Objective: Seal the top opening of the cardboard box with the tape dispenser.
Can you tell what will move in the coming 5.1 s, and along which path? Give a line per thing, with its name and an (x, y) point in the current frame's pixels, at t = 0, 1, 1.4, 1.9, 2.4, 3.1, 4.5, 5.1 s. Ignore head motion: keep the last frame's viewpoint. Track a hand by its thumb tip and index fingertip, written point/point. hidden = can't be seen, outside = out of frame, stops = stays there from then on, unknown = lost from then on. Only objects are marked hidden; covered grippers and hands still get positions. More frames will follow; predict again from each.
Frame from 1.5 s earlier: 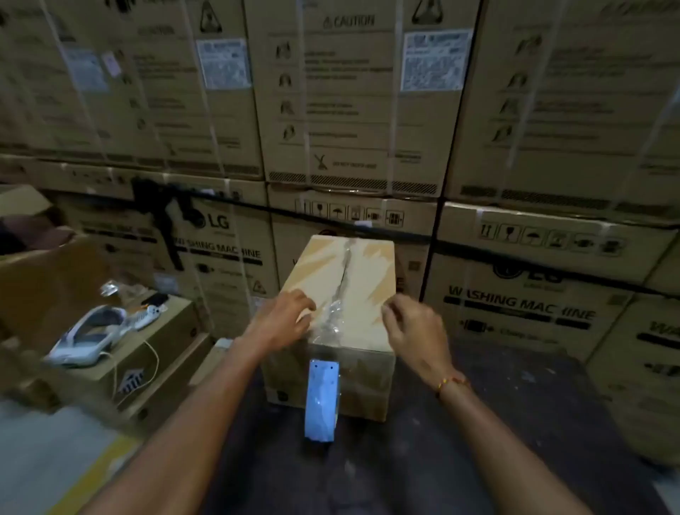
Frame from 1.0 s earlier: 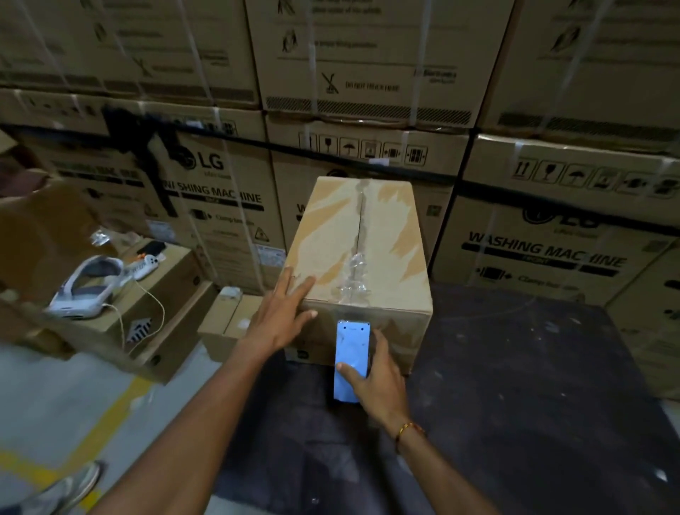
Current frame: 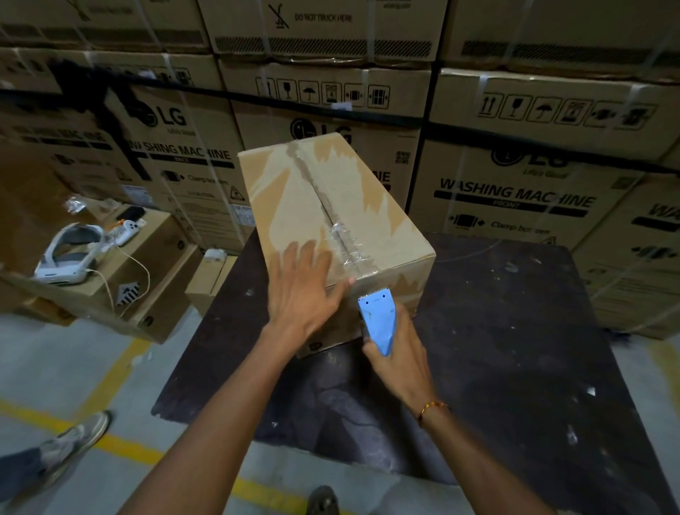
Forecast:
blue tape dispenser with clear tape roll: (378, 324) (381, 334) (387, 337) (387, 349) (391, 354) (384, 345) (391, 348) (398, 372)
left hand: (348, 277)/(327, 258) (361, 274)/(362, 245) (362, 276)/(363, 247) (361, 275)/(362, 246) (362, 277)/(364, 249) (363, 276)/(364, 248) (363, 278)/(364, 248) (366, 284)/(364, 245)
right hand: (365, 343)/(386, 304) (367, 346)/(391, 318) (374, 354)/(398, 322) (377, 357)/(397, 323) (381, 368)/(401, 332) (369, 352)/(397, 332) (372, 343)/(390, 334) (381, 363)/(389, 361)

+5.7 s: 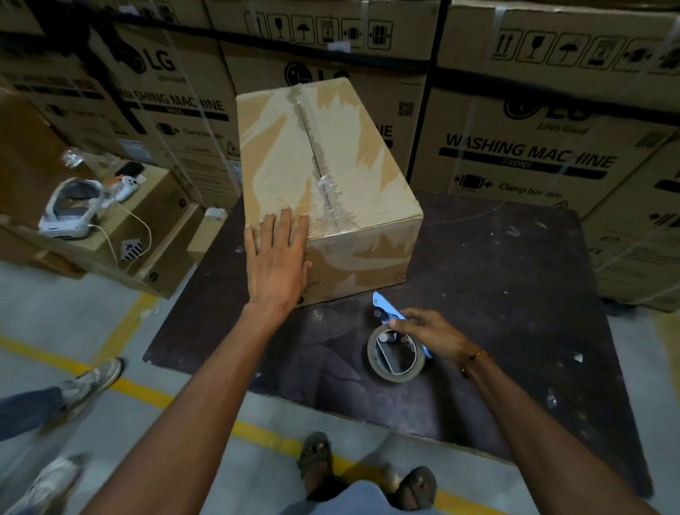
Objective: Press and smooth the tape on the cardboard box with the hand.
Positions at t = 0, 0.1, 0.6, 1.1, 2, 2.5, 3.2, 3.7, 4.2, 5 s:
brown cardboard box: (326, 191) (328, 191) (319, 189) (314, 185) stops
left hand: (307, 262)/(301, 214) (307, 261)/(300, 216) (304, 257)/(288, 210) (309, 233)/(284, 219) (291, 260)/(283, 213) (303, 242)/(284, 210) (309, 234)/(298, 189) (299, 228)/(297, 196) (267, 240)/(263, 195) (272, 236)/(265, 197)
right hand: (390, 326)/(390, 325) (391, 328)/(388, 333) (366, 250)/(376, 240) (317, 226)/(338, 219) (321, 249)/(342, 218) (324, 240)/(338, 214) (310, 235)/(323, 200) (310, 225)/(322, 215) (292, 227)/(324, 209) (277, 216)/(299, 186)

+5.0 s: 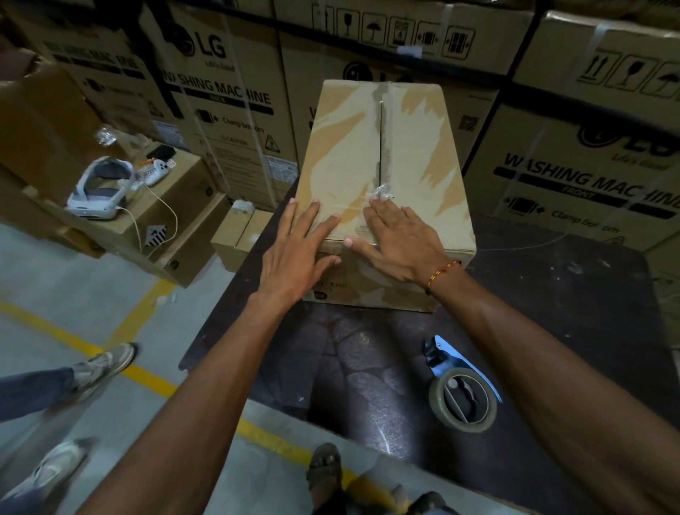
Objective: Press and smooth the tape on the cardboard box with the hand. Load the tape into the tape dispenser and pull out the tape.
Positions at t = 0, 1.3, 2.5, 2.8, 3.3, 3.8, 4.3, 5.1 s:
blue tape dispenser with clear tape roll: (462, 389) (462, 389) (462, 389) (464, 390) (479, 396) (485, 382) (468, 370) (464, 364)
left hand: (336, 256)/(333, 213) (379, 252)/(337, 221) (418, 355)/(404, 345) (462, 391)/(455, 403) (495, 386)/(480, 381) (464, 380)/(490, 337) (466, 368)/(454, 328) (456, 379)/(465, 330)
right hand: (350, 237)/(368, 203) (391, 247)/(398, 221) (483, 354)/(481, 343) (483, 373)/(480, 379) (498, 388)/(486, 399) (532, 392)/(528, 382) (493, 406)/(484, 385) (466, 404)/(470, 402)

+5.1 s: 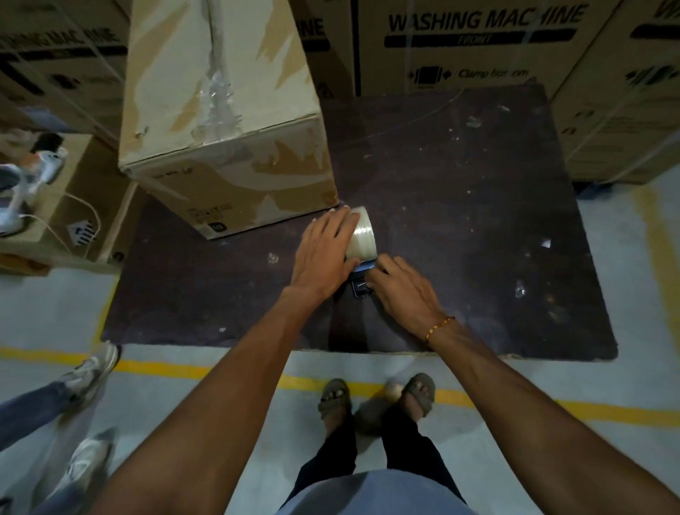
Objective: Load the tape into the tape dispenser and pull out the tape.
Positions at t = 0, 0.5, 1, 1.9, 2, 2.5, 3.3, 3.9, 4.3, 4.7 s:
blue tape dispenser with clear tape roll: (361, 247) (362, 247) (359, 247) (361, 247) (361, 247) (365, 254) (369, 261) (371, 258) (367, 261) (366, 268)
left hand: (356, 264)/(351, 215) (355, 258)/(357, 206) (352, 258)/(356, 209) (354, 263)/(359, 208) (356, 261)/(360, 206) (365, 254)/(371, 202) (375, 260)/(379, 210) (373, 254)/(369, 208) (356, 344)/(366, 319) (353, 331)/(353, 333)
right hand: (372, 284)/(376, 281) (363, 297)/(370, 278) (358, 291)/(366, 281) (368, 290)/(368, 291) (367, 292)/(366, 293) (375, 321)/(368, 320) (380, 333)/(371, 329) (381, 342)/(379, 340) (379, 338)/(382, 336) (386, 333)/(388, 308)

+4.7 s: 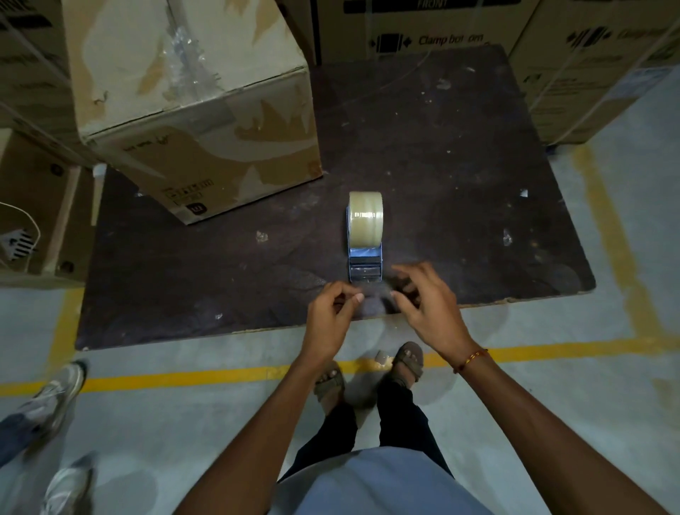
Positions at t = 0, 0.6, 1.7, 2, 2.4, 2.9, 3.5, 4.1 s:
blue tape dispenser with clear tape roll: (365, 231) (362, 233) (358, 238) stops
left hand: (358, 297)/(359, 299) (346, 281)/(348, 287) (355, 308)/(348, 294) (349, 307)/(348, 309) (345, 309)/(346, 309) (350, 303)/(349, 310) stops
right hand: (394, 293)/(392, 268) (375, 288)/(373, 262) (378, 305)/(377, 306) (376, 309)/(376, 308) (371, 309)/(371, 308) (371, 308)/(370, 308) (368, 311)/(368, 312) (370, 312)/(391, 296)

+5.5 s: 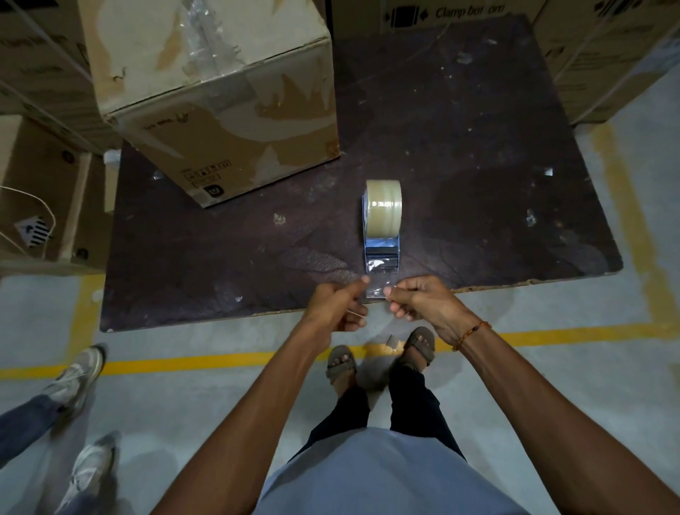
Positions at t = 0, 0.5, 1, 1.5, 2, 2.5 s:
left hand: (368, 277)/(364, 296) (381, 292)/(376, 299) (378, 292)/(374, 301) (389, 293)/(382, 302) (383, 297)/(374, 303) (357, 266)/(345, 277)
right hand: (382, 288)/(385, 298) (383, 287)/(383, 299) (388, 298)/(385, 305) (393, 297)/(389, 303) (385, 297)/(386, 304) (410, 268)/(407, 273)

